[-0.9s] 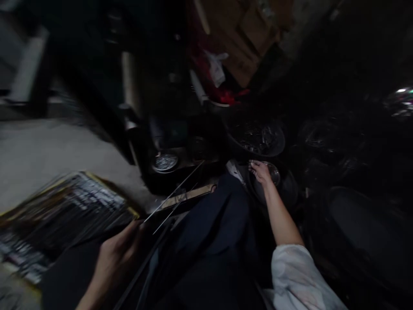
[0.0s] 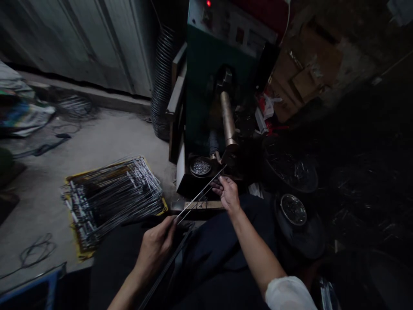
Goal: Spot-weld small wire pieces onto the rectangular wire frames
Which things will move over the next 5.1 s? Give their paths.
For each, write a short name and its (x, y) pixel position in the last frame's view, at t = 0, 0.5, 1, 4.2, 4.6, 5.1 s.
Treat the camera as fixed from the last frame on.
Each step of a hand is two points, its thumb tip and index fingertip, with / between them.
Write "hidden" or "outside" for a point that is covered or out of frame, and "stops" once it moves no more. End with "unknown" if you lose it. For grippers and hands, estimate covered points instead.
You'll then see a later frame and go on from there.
rectangular wire frame: (200, 195) (202, 187) (201, 183) (220, 191) (211, 186) (217, 175)
left hand: (178, 222)/(181, 220) (180, 217)/(182, 212) (179, 210)/(184, 211) (197, 207)/(193, 215) (194, 204)/(193, 211) (197, 196)/(198, 202)
right hand: (219, 176)/(220, 178) (220, 171)/(221, 173) (220, 167)/(222, 168) (244, 195)/(244, 195) (205, 196)/(203, 194) (211, 184)/(209, 188)

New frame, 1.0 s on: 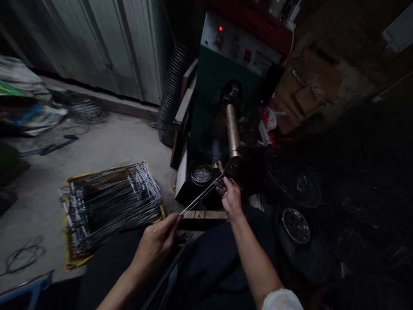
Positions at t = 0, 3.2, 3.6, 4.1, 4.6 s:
rectangular wire frame: (203, 193) (221, 202) (212, 196) (219, 185) (226, 177)
left hand: (179, 221)/(183, 222) (197, 218)/(192, 227) (194, 215)/(192, 223) (198, 206)/(198, 213) (207, 193)/(206, 199)
right hand: (223, 177)/(224, 178) (245, 208)/(246, 207) (206, 207)/(203, 205) (213, 195)/(211, 199) (220, 185)/(217, 188)

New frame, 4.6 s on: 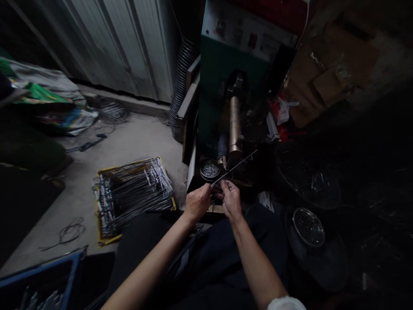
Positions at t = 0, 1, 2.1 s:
rectangular wire frame: (229, 172) (230, 166) (237, 165)
left hand: (210, 188)/(209, 193) (214, 181)/(213, 185) (221, 176)/(220, 178)
right hand: (222, 180)/(220, 184) (225, 173)/(222, 176) (232, 170)/(229, 173)

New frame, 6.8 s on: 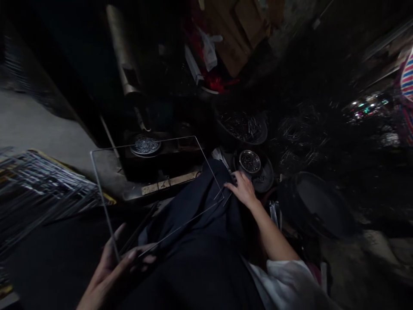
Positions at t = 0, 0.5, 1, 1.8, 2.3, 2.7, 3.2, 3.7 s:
rectangular wire frame: (160, 188) (168, 193) (169, 194) (174, 190) (172, 191) (174, 189) (172, 188) (161, 204)
small U-shaped wire piece: (221, 194) (220, 181) (160, 156) (165, 148) (164, 144) (165, 139) (164, 138) (147, 151)
left hand: (143, 251)/(125, 225) (152, 255)/(138, 227) (148, 253)/(137, 228) (149, 251)/(142, 225) (147, 254)/(143, 222) (149, 249)/(143, 219) (153, 249)/(145, 219) unknown
right hand: (223, 187)/(227, 180) (217, 168)/(218, 169) (166, 144)/(169, 148) (169, 135)/(173, 139) (168, 128)/(174, 134) (168, 123)/(174, 129) (166, 123)/(171, 128) (153, 124)/(160, 132)

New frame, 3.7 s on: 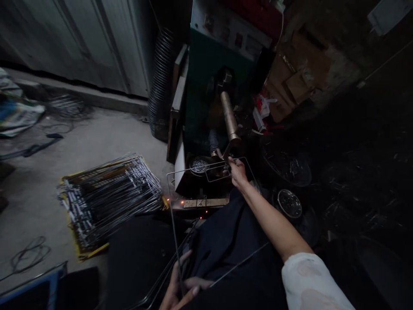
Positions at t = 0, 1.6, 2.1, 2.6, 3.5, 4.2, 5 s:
rectangular wire frame: (218, 220) (236, 213) (228, 200) (219, 208) (225, 197) (222, 191) (219, 176)
small U-shaped wire piece: (217, 173) (221, 172) (218, 176) (216, 168) (227, 162) (224, 154) (222, 145)
straight wire rod: hidden hidden hidden (288, 199) (232, 199) (230, 193) (228, 181)

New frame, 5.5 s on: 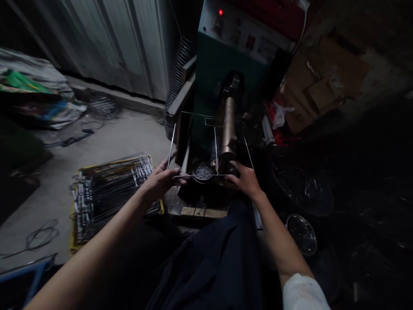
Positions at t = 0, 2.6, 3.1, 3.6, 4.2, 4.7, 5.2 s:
rectangular wire frame: (212, 146) (211, 206) (193, 200) (186, 198) (190, 193) (189, 192) (193, 195)
left hand: (181, 172)/(177, 153) (182, 220)/(177, 222) (159, 225)/(163, 222) (149, 230)/(156, 220) (150, 228)/(159, 216) (156, 221)/(161, 212) (161, 214)/(165, 217)
right hand: (227, 176)/(228, 161) (261, 213)/(262, 215) (218, 186)/(220, 189) (214, 183)/(216, 185) (217, 182)/(220, 182) (218, 178)/(219, 179) (221, 177)/(221, 180)

